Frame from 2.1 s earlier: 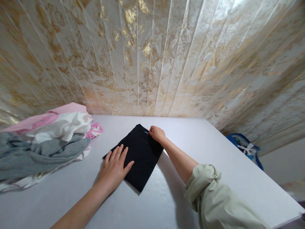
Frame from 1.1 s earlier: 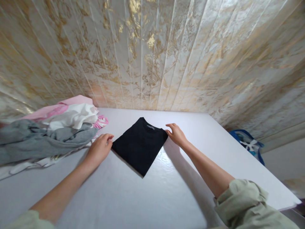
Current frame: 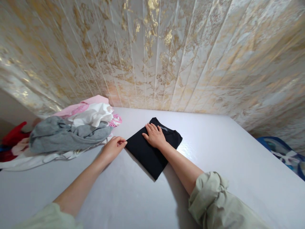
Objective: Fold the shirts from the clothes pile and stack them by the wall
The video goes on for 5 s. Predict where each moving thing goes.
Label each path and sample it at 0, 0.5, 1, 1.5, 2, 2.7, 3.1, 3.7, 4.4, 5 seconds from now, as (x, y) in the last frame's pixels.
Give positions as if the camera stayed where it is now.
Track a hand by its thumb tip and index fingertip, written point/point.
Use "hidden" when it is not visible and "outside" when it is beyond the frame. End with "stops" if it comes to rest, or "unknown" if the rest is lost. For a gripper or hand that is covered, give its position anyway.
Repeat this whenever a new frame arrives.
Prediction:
black T-shirt: (154, 148) (154, 147) (151, 145) (152, 144) (154, 141) (154, 141) (153, 141) (153, 142) (152, 143) (155, 147)
left hand: (126, 142)/(126, 144) (139, 153)/(145, 151) (150, 176)/(154, 175) (152, 175)/(155, 176) (157, 166)/(159, 169) (157, 164)/(157, 166) (160, 164)/(159, 161) (156, 174)/(160, 172) (159, 177)/(159, 159) (139, 147)/(140, 143)

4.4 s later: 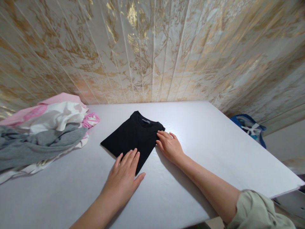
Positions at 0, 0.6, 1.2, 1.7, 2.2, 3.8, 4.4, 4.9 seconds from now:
black T-shirt: (132, 138) (136, 141) (140, 153) (142, 152) (138, 153) (197, 112) (198, 111) (199, 110)
left hand: (142, 170)/(141, 153) (118, 146)/(120, 141) (127, 146)/(127, 139) (131, 149)/(127, 136) (125, 146)/(123, 136) unknown
right hand: (157, 140)/(155, 134) (155, 145)/(150, 139) (157, 143)/(156, 132) (162, 137)/(160, 129) (156, 134)/(159, 137) (207, 108)/(205, 106) (206, 105)/(206, 104) (192, 109)/(198, 107)

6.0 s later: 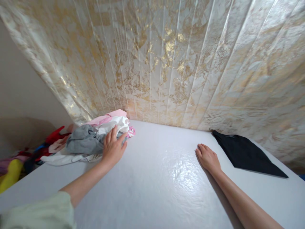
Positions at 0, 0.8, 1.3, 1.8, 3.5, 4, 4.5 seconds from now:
white T-shirt with pink cartoon print: (116, 125) (143, 134) (150, 152) (152, 166) (152, 184) (152, 184) (159, 199)
left hand: (126, 141)/(127, 135) (198, 159)/(197, 153) (144, 169)/(146, 157) (165, 178)/(169, 170) (147, 144)/(149, 136) (145, 138)/(148, 139) (163, 160)/(165, 156)
right hand: (197, 150)/(198, 146) (200, 149)/(197, 147) (195, 178)/(191, 170) (211, 165)/(206, 154) (208, 166)/(205, 164) (198, 164)/(200, 166) (205, 160)/(195, 162)

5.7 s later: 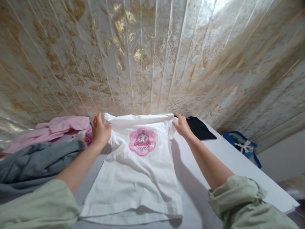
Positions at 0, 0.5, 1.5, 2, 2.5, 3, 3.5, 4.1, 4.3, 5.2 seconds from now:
left hand: (110, 123)/(104, 115) (133, 150)/(132, 142) (135, 151)/(137, 145) (128, 149)/(128, 146) (104, 167)/(104, 169) (103, 165)/(103, 165) (117, 153)/(114, 158) (133, 146)/(132, 138) (133, 146)/(132, 138) (123, 210)/(124, 206)
right hand: (173, 122)/(172, 114) (150, 148)/(152, 139) (148, 149)/(147, 140) (148, 149)/(150, 139) (149, 149)/(151, 140) (150, 149)/(150, 140) (150, 149)/(149, 141) (172, 136)/(171, 132) (172, 137)/(170, 135) (165, 197)/(156, 182)

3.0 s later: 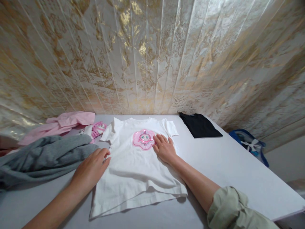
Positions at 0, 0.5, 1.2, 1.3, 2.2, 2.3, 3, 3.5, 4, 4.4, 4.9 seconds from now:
white T-shirt with pink cartoon print: (139, 162) (139, 162) (141, 163) (141, 164) (141, 158) (140, 158) (140, 156) (141, 155) (139, 155) (141, 156) (142, 167)
left hand: (110, 158)/(110, 158) (123, 148)/(120, 153) (138, 141)/(136, 134) (138, 141)/(136, 134) (130, 201)/(131, 197) (126, 199)/(130, 196) (106, 204)/(109, 199) (105, 205)/(109, 198) (96, 205)/(101, 196) (78, 211)/(82, 205) (96, 201)/(99, 189)
right hand: (154, 145)/(154, 136) (154, 145)/(154, 137) (176, 132)/(175, 129) (176, 134)/(174, 131) (170, 191)/(161, 176) (170, 199)/(160, 180) (160, 208)/(155, 182) (158, 200)/(152, 179) (172, 187)/(161, 169) (199, 189)/(187, 173) (197, 198)/(187, 191)

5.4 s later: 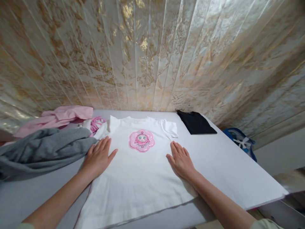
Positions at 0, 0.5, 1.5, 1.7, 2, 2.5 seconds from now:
left hand: (115, 151)/(111, 141) (126, 133)/(123, 127) (131, 122)/(129, 117) (130, 123)/(129, 118) (126, 131)/(126, 125) (130, 139)/(128, 131)
right hand: (168, 155)/(170, 144) (162, 137)/(164, 129) (158, 122)/(160, 117) (161, 121)/(164, 118) (164, 121)/(166, 121) (171, 128)/(175, 127)

